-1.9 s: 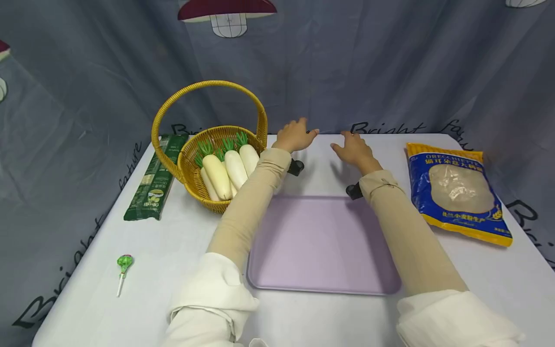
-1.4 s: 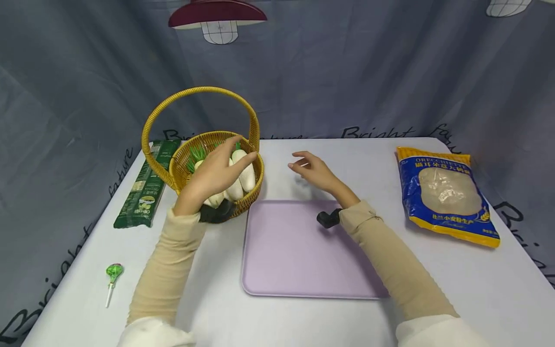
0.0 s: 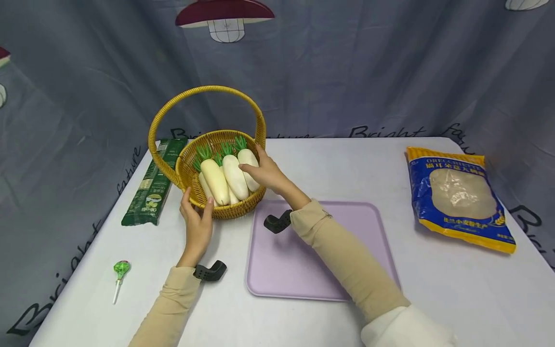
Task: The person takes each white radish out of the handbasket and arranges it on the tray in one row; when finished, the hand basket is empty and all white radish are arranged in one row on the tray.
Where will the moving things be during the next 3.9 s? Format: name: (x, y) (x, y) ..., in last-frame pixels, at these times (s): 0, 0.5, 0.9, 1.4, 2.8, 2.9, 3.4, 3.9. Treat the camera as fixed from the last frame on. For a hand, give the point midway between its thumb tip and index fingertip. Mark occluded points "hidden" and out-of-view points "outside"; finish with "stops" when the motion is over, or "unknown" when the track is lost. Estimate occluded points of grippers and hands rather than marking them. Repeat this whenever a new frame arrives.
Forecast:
white radish with green top: (249, 167) (248, 166) (247, 168) (245, 168) (250, 170) (256, 175) (283, 221) (272, 246)
right hand: (254, 153) (252, 156) (253, 157) (249, 159) (259, 165) (264, 169) (289, 214) (276, 241)

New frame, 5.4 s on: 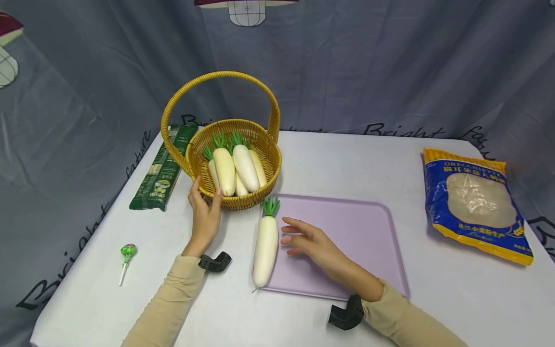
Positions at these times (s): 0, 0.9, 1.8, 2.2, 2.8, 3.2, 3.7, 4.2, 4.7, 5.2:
white radish with green top: (245, 167) (245, 167) (245, 167) (245, 168) (244, 169) (244, 169) (244, 169) (246, 166) (246, 161) (254, 154)
right hand: (290, 230) (282, 159) (255, 151) (252, 157) (246, 161) (244, 164) (244, 164) (247, 158) (250, 151) (264, 143)

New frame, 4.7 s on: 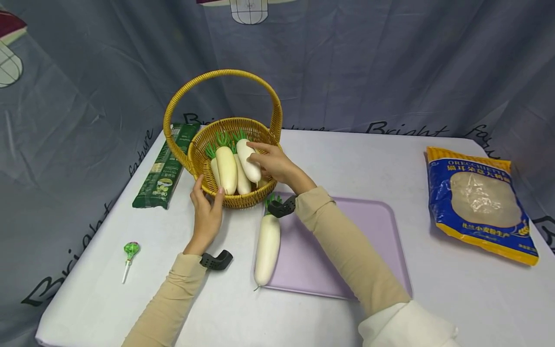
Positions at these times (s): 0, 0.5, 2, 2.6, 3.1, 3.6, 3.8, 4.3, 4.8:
white radish with green top: (248, 160) (256, 152) (300, 234) (292, 246) stops
right hand: (252, 150) (266, 142) (308, 230) (298, 242) (299, 244) (306, 239) (309, 236) (314, 233) (317, 226)

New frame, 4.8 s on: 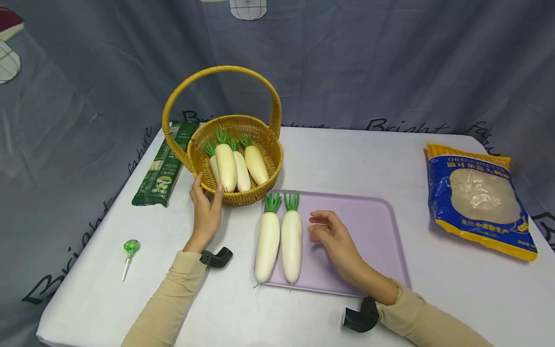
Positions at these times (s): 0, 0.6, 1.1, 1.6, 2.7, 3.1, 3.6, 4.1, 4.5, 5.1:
long yellowish-white radish: (226, 166) (226, 166) (226, 166) (226, 166) (226, 166) (227, 167) (226, 168) (226, 172) (228, 169) (266, 165)
right hand: (316, 223) (300, 184) (275, 166) (256, 150) (236, 160) (238, 163) (234, 164) (236, 167) (240, 163) (282, 164)

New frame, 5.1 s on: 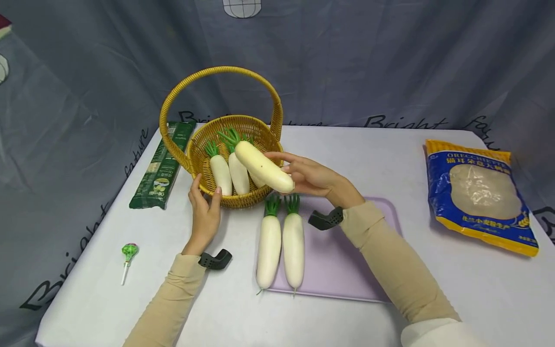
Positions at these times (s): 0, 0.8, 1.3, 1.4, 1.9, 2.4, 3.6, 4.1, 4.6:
long yellowish-white radish: (263, 166) (332, 217) (338, 229) (335, 232) (320, 242) (315, 245) stops
right hand: (279, 164) (352, 217) (357, 231) (352, 233) (338, 246) (331, 252) (315, 209) (297, 156) (269, 143)

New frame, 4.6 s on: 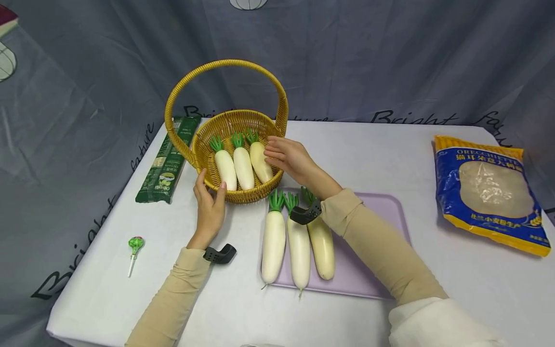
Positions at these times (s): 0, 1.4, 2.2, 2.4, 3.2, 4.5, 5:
cream-white radish with green top: (260, 161) (260, 161) (258, 162) (257, 162) (253, 156) (337, 185) (352, 233)
right hand: (275, 139) (264, 151) (257, 151) (255, 150) (255, 145) (346, 174) (362, 222)

